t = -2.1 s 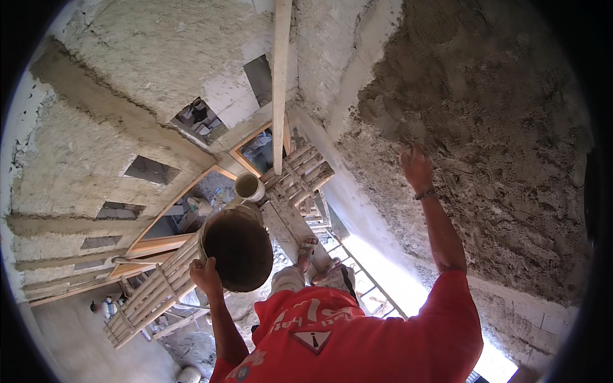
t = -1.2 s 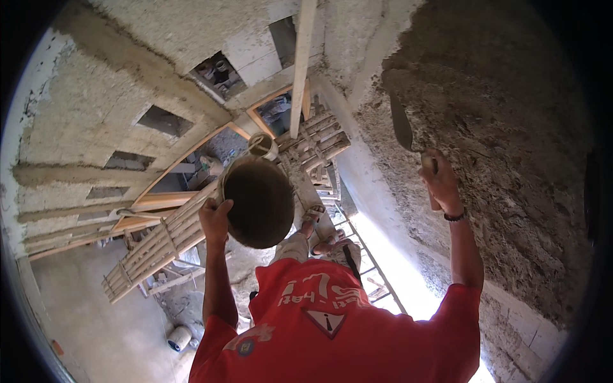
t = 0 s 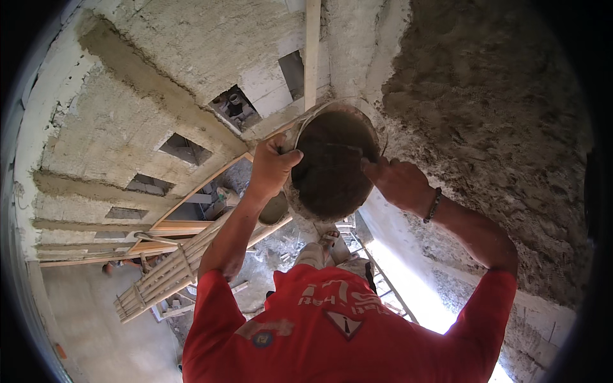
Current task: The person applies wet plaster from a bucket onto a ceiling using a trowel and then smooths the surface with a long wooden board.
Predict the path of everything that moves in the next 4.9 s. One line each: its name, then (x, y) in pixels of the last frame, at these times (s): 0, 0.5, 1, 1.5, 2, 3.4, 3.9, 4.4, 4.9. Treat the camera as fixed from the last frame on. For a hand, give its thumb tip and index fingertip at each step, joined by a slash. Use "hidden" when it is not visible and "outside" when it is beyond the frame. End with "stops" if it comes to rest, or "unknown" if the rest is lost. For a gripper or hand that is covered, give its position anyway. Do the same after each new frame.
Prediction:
plaster bucket with rope handle: (332, 163) (354, 174) (358, 174) (366, 181) (361, 175) (284, 191) (327, 177) (356, 169) (383, 173)
metal trowel with wooden handle: (356, 153) (362, 174) (378, 177) (370, 210) (359, 211) (441, 184) (362, 208) (370, 191) (394, 189)
left hand: (299, 153)/(290, 156) (325, 169)/(321, 170) (342, 171)/(327, 172) (361, 172)/(352, 170) (342, 175)/(330, 180) (262, 197)/(257, 200) (295, 179)/(287, 183) (319, 156)/(307, 157) (356, 154)/(350, 154)
right hand: (376, 180)/(368, 166) (373, 197)/(369, 182) (389, 180)/(393, 171) (377, 219)/(375, 214) (365, 227)/(366, 212) (447, 200)/(451, 190) (364, 209)/(362, 207) (386, 204)/(377, 189) (407, 203)/(409, 203)

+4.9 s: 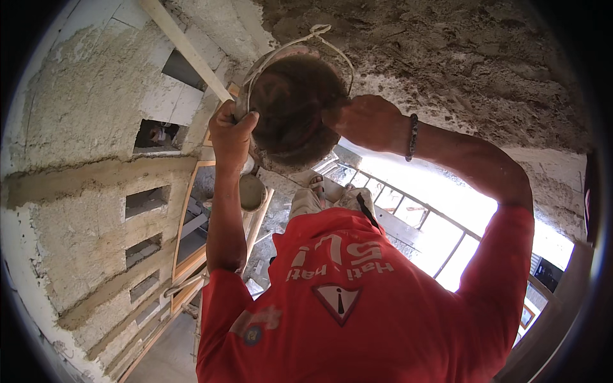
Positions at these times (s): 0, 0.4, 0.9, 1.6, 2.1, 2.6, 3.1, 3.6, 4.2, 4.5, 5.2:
plaster bucket with rope handle: (295, 110) (316, 113) (324, 109) (326, 107) (325, 103) (305, 98) (313, 102) (325, 130) (315, 109) (299, 99) (251, 134)
metal trowel with wooden handle: (321, 117) (338, 125) (357, 110) (345, 133) (328, 148) (330, 139) (339, 102) (338, 157) (337, 153) (346, 128) (344, 152)
left hand: (256, 111)/(247, 117) (279, 114)/(270, 117) (287, 110)/(278, 113) (290, 109)/(275, 120) (301, 120)/(291, 130) (291, 119)/(278, 133) (288, 112)/(267, 123) (307, 112)/(299, 114) (285, 109)/(271, 125) (257, 106)/(243, 126) (224, 154)/(224, 162)
right hand: (343, 124)/(346, 121) (357, 135)/(346, 124) (374, 127)/(377, 129) (362, 145)/(357, 133) (351, 155)/(353, 151) (353, 165)/(349, 146) (356, 129)/(361, 119) (348, 163)/(347, 158) (359, 160)/(353, 158) (371, 151)/(369, 139) (395, 177)/(387, 140)

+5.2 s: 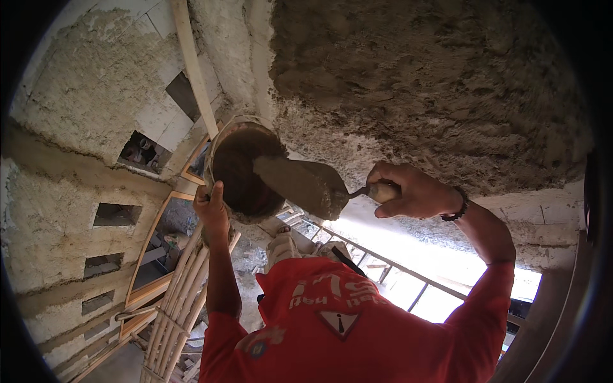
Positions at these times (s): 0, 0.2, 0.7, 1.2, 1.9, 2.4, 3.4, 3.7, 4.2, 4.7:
plaster bucket with rope handle: (246, 170) (238, 197) (238, 209) (237, 213) (245, 212) (244, 239) (275, 178) (276, 184) (277, 163) (286, 146)
metal trowel with wooden handle: (335, 193) (344, 195) (453, 140) (385, 113) (419, 135) (376, 154) (281, 183) (292, 152) (313, 149) (312, 151)
left hand: (218, 183)/(217, 191) (210, 212)/(209, 224) (214, 224)/(213, 238) (210, 228)/(210, 240) (222, 226)/(224, 231) (224, 256)/(225, 264) (238, 190)/(230, 197) (253, 180)/(240, 188) (268, 167)/(253, 176) (277, 152)/(262, 169)
right hand: (377, 215)/(371, 186) (400, 206)/(380, 179) (445, 141)/(445, 138) (388, 120)/(389, 115) (438, 152)/(439, 135) (392, 165)/(391, 165) (305, 196)/(287, 187) (321, 167)/(303, 156) (325, 169)/(320, 149) (314, 171)/(322, 164)

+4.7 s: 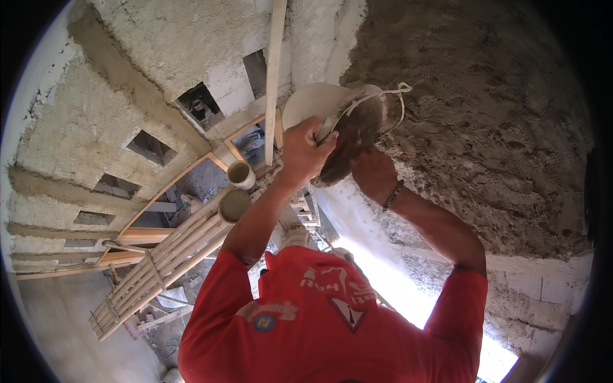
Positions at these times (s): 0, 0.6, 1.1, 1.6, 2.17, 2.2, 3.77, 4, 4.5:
plaster bucket with rope handle: (340, 129) (339, 132) (323, 134) (270, 167) (259, 204) (259, 204) (305, 191) (296, 185) (307, 160)
metal trowel with wooden handle: (356, 148) (370, 158) (345, 187) (365, 171) (470, 115) (474, 111) (244, 205) stops
left hand: (331, 132)/(314, 140) (321, 140)/(294, 146) (312, 127)/(295, 137) (244, 166)/(239, 178) (243, 208)/(235, 223) (243, 210)/(235, 225) (290, 204)/(284, 205) (284, 194)/(278, 194) (296, 168)/(293, 168)
right hand: (353, 164)/(361, 162) (381, 175)/(379, 165) (371, 195)/(359, 193) (399, 197)/(402, 176) (467, 126)/(465, 131) (474, 121)/(471, 126) (255, 184)/(256, 191) (308, 196)/(308, 199) (354, 290)/(361, 289)

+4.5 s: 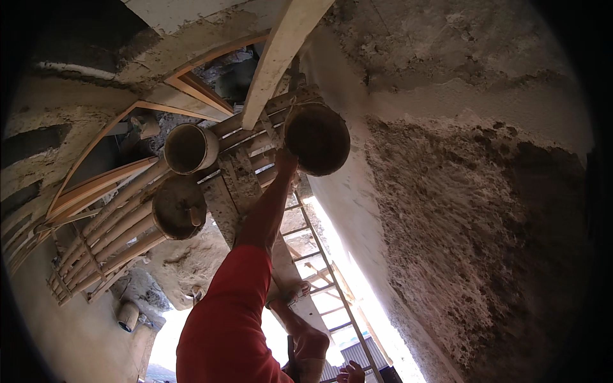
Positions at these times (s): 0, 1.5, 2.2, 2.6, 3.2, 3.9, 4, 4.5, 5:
long wooden board: (283, 43) (506, 316) outside outside (424, 255) (432, 252) (439, 257) (475, 293) (483, 297)
left hand: (293, 153)/(288, 149) (425, 358)/(453, 359) (367, 343)/(363, 336) (397, 316)/(398, 311) (459, 187)/(452, 179) (468, 156)/(464, 156) (483, 162)/(476, 155) (552, 261)/(545, 233) (573, 245)/(560, 216)
right hand: (343, 368)/(349, 360) outside unknown

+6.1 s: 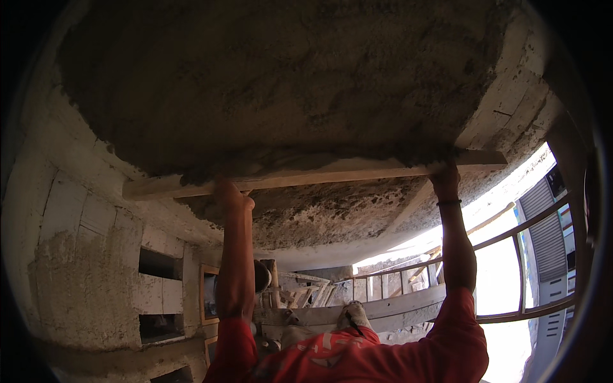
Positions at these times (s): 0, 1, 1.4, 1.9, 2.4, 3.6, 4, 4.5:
long wooden board: (330, 171) (378, 123) (378, 125) (354, 216) (323, 250) (321, 261) (328, 240) (325, 216)
left hand: (219, 168)/(223, 165) (269, 116)/(272, 119) (267, 127)/(272, 131) (260, 231)/(270, 226) (261, 265)/(267, 259) (267, 274)/(274, 268) (256, 249)/(263, 246) (245, 227)/(249, 221)
right hand: (430, 169)/(447, 148) (490, 129)/(498, 107) (501, 129)/(509, 107) (497, 179)/(496, 171) (431, 210)/(441, 203) (382, 236)/(379, 223) (416, 230)/(425, 217) (393, 213)/(398, 204)

